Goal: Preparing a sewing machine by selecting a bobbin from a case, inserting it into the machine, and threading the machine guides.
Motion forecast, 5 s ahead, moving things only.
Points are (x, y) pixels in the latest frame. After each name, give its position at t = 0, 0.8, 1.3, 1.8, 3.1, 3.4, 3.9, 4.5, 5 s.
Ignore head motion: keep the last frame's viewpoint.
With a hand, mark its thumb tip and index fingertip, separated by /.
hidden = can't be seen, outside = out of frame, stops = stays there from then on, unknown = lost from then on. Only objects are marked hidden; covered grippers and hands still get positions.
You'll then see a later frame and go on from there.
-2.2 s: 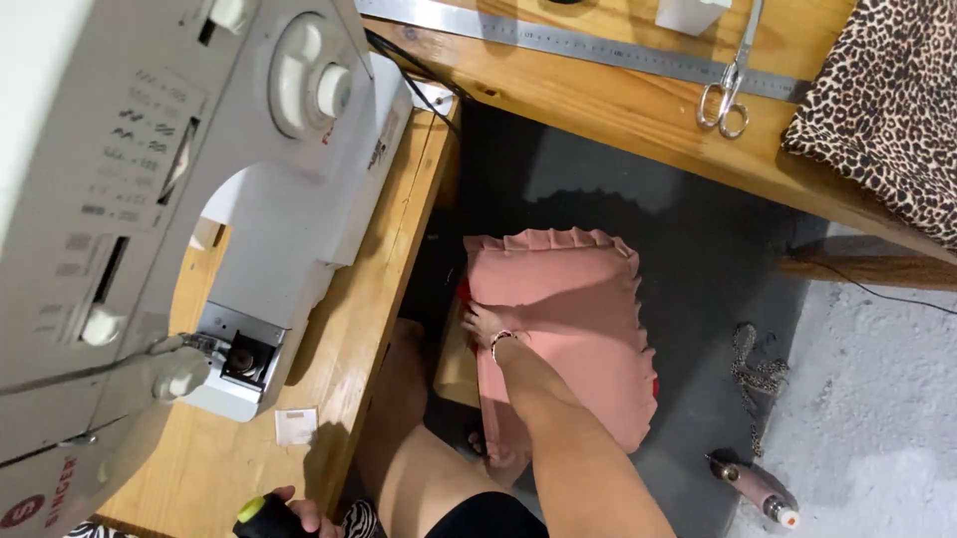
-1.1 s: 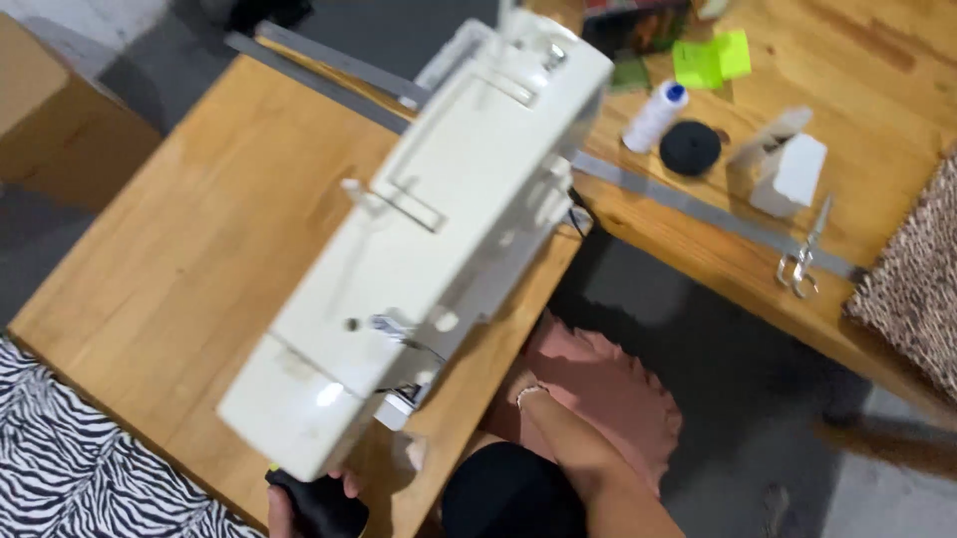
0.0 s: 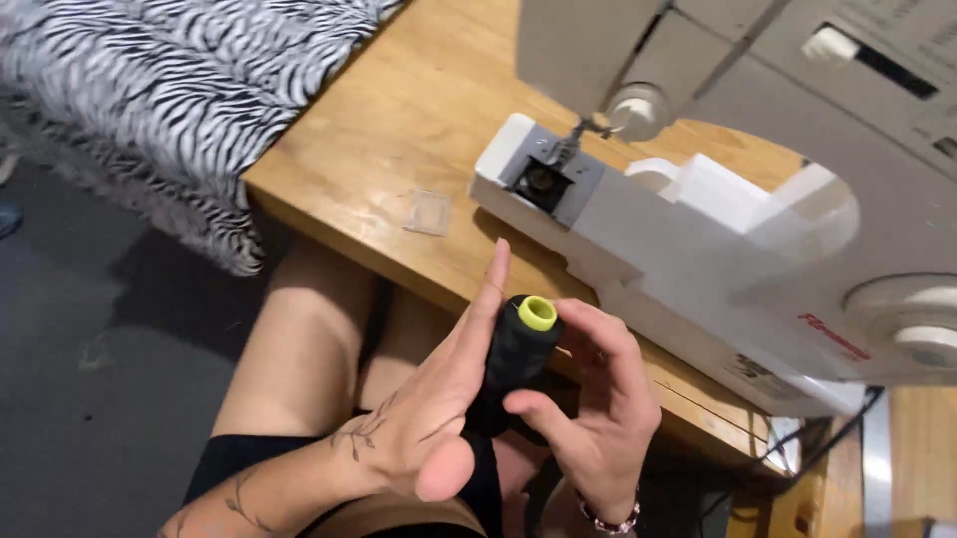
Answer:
black thread cone with yellow core: (517, 359) (477, 364) (443, 399) (525, 421) (523, 285) (505, 264) stops
left hand: (428, 457)/(503, 245) (455, 392)/(507, 320) (427, 419)/(486, 356) (501, 435)/(567, 389) (527, 312)/(550, 253) (531, 306)/(540, 225) (519, 329)/(509, 226) outside outside
right hand: (513, 405)/(563, 310) (496, 369)/(519, 359) (616, 459)/(608, 461) (551, 448)/(563, 433) unknown

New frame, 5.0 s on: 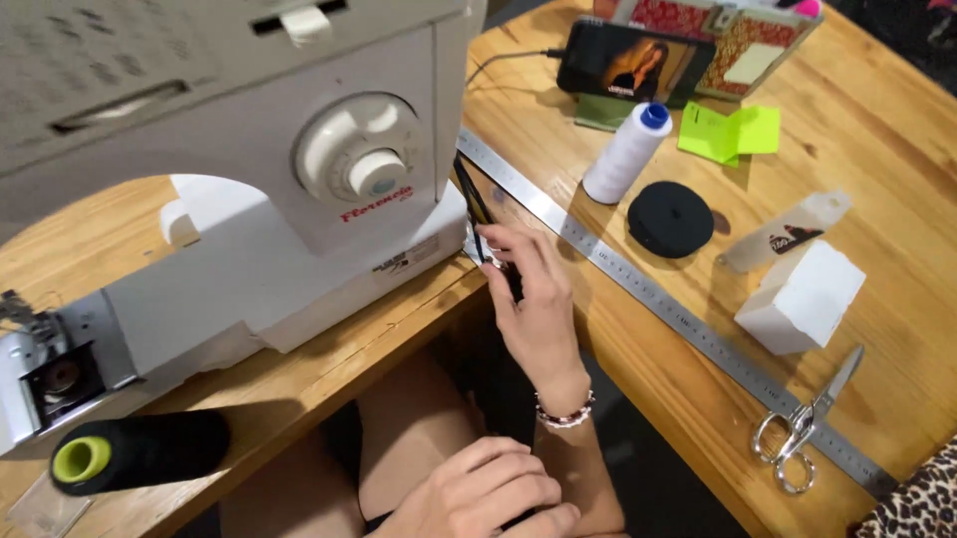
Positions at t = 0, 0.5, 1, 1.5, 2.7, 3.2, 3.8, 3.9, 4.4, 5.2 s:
white plastic bobbin case: (801, 297) (801, 297) (792, 302) (724, 328) (613, 362) (559, 392) (541, 432) (543, 436) (527, 427) (520, 393)
small dark bobbin: hidden hidden hidden hidden hidden hidden (550, 460) (550, 460) (550, 460) (533, 441)
left hand: (566, 506)/(569, 516) (574, 483)/(590, 491) (594, 484)/(602, 489) (621, 435)/(634, 348) (611, 430)/(687, 306) (580, 420)/(566, 290) (489, 392)/(522, 382) (468, 400)/(529, 358) (431, 396)/(513, 335) (438, 367)/(501, 324)
right hand: (492, 261)/(483, 231) (732, 312)/(776, 313) (737, 307)/(781, 313) (689, 356)/(748, 380) (574, 425)/(675, 313) (565, 408)/(590, 339) (494, 496)/(578, 360) (500, 505)/(584, 363) (500, 531)/(577, 378) (495, 481)/(536, 430)

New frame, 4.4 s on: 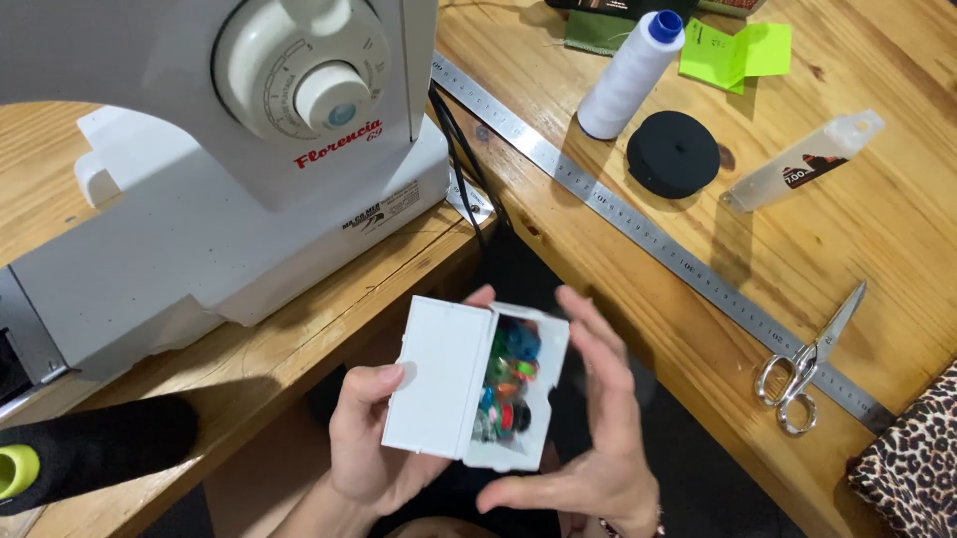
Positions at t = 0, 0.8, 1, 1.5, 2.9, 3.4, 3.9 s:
white plastic bobbin case: (508, 389) (497, 353) (494, 350) (485, 376) (533, 367) (579, 390) (704, 328)
small dark bobbin: (520, 418) (516, 403) (507, 402) (566, 395) (619, 392) (666, 406) (787, 383)
left hand: (400, 366)/(490, 291) (408, 332)/(477, 280) (405, 325)/(476, 279) (387, 347)/(476, 288) (515, 367)/(511, 282) (534, 425)/(535, 289) (515, 371)/(530, 293)
right hand: (484, 498)/(561, 336) (478, 445)/(518, 389) (491, 437)/(507, 388) (565, 401)/(551, 377) (551, 459)/(584, 391) (549, 477)/(633, 407) (646, 363)/(746, 386)

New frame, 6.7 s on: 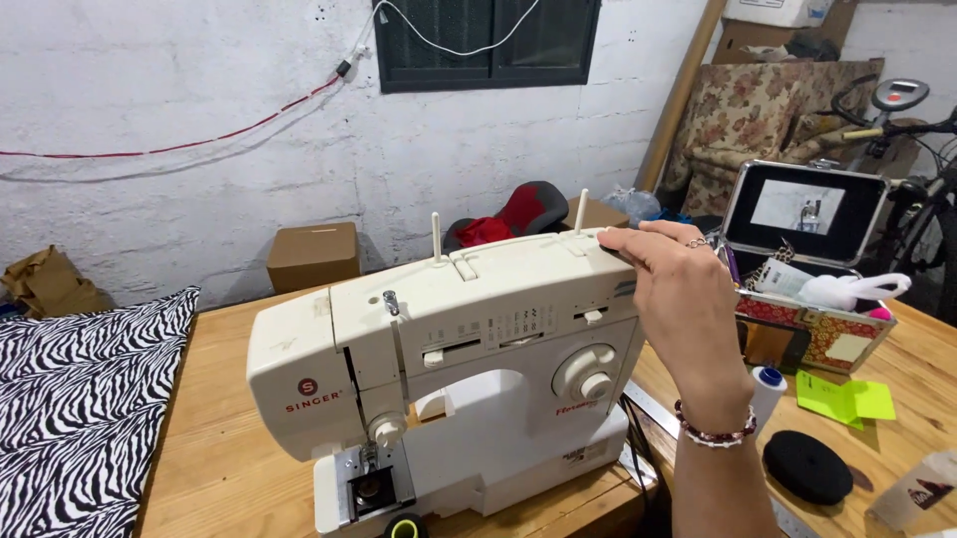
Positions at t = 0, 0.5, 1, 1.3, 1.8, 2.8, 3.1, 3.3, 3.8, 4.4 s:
small dark bobbin: hidden (625, 232) (623, 255) stops
right hand: (639, 240)/(603, 236) (596, 231)/(611, 219) (559, 447)/(558, 446) outside/(489, 526) (507, 536)/(499, 521) (529, 382)/(532, 380) (600, 356)/(605, 351) (640, 351)/(643, 346) (669, 338)/(663, 336) (623, 232)/(625, 232)

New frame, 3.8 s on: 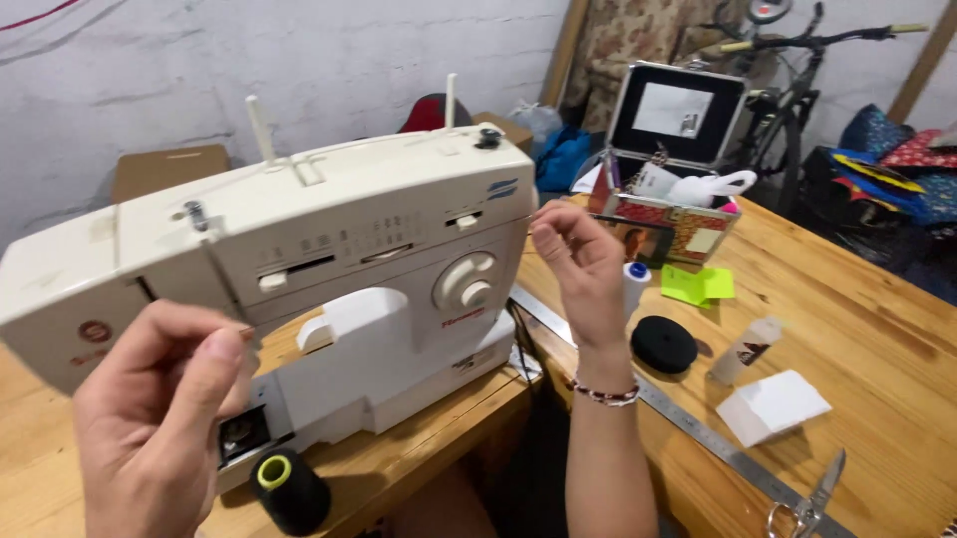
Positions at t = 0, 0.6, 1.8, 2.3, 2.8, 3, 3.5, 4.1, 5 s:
left hand: (224, 336)/(237, 343) (304, 339)/(297, 332) (345, 305)/(346, 305) (343, 303)/(344, 306) (352, 307)/(356, 309) (357, 305)/(361, 308) (357, 306)/(358, 310) (375, 316)/(375, 310) (376, 356)/(367, 326)
right hand: (536, 227)/(532, 227) (491, 120)/(495, 122) (507, 127)/(510, 131) (497, 111)/(486, 117) (484, 132)/(475, 141) (475, 130)/(482, 150) (509, 117)/(520, 146) (513, 216)/(509, 229) (533, 383)/(533, 381)

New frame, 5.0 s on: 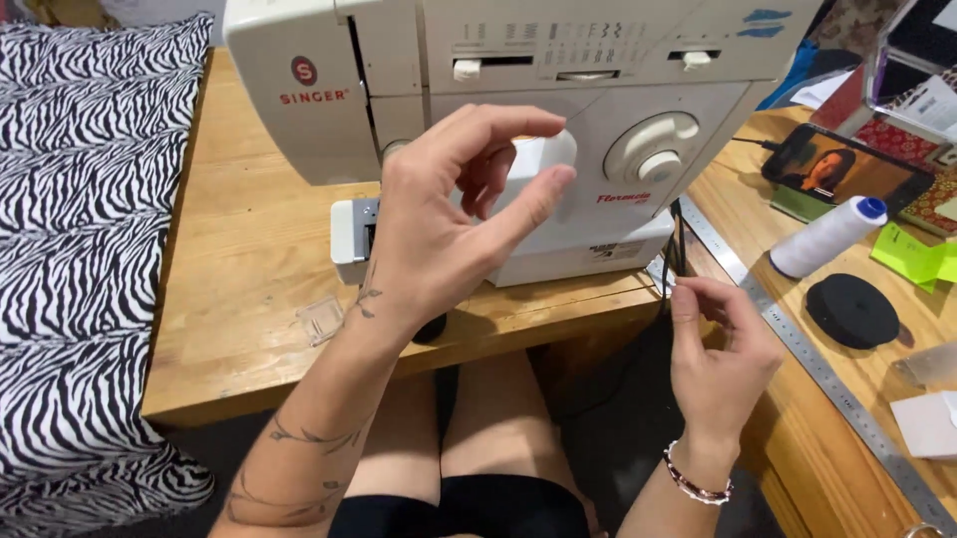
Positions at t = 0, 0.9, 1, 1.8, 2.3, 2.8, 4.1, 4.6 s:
left hand: (561, 170)/(560, 134) (524, 183)/(522, 141) (545, 197)/(545, 153) (499, 272)/(493, 231) (451, 291)/(462, 267) (453, 317)/(443, 278) (428, 175)/(432, 165) (465, 144)/(472, 146)
right hand: (680, 287)/(681, 285) (625, 265)/(621, 262) (629, 255)/(607, 236) (903, 103)/(851, 115) (927, 94)/(864, 118) (917, 73)/(858, 100) (824, 88)/(786, 89) (829, 75)/(796, 81)

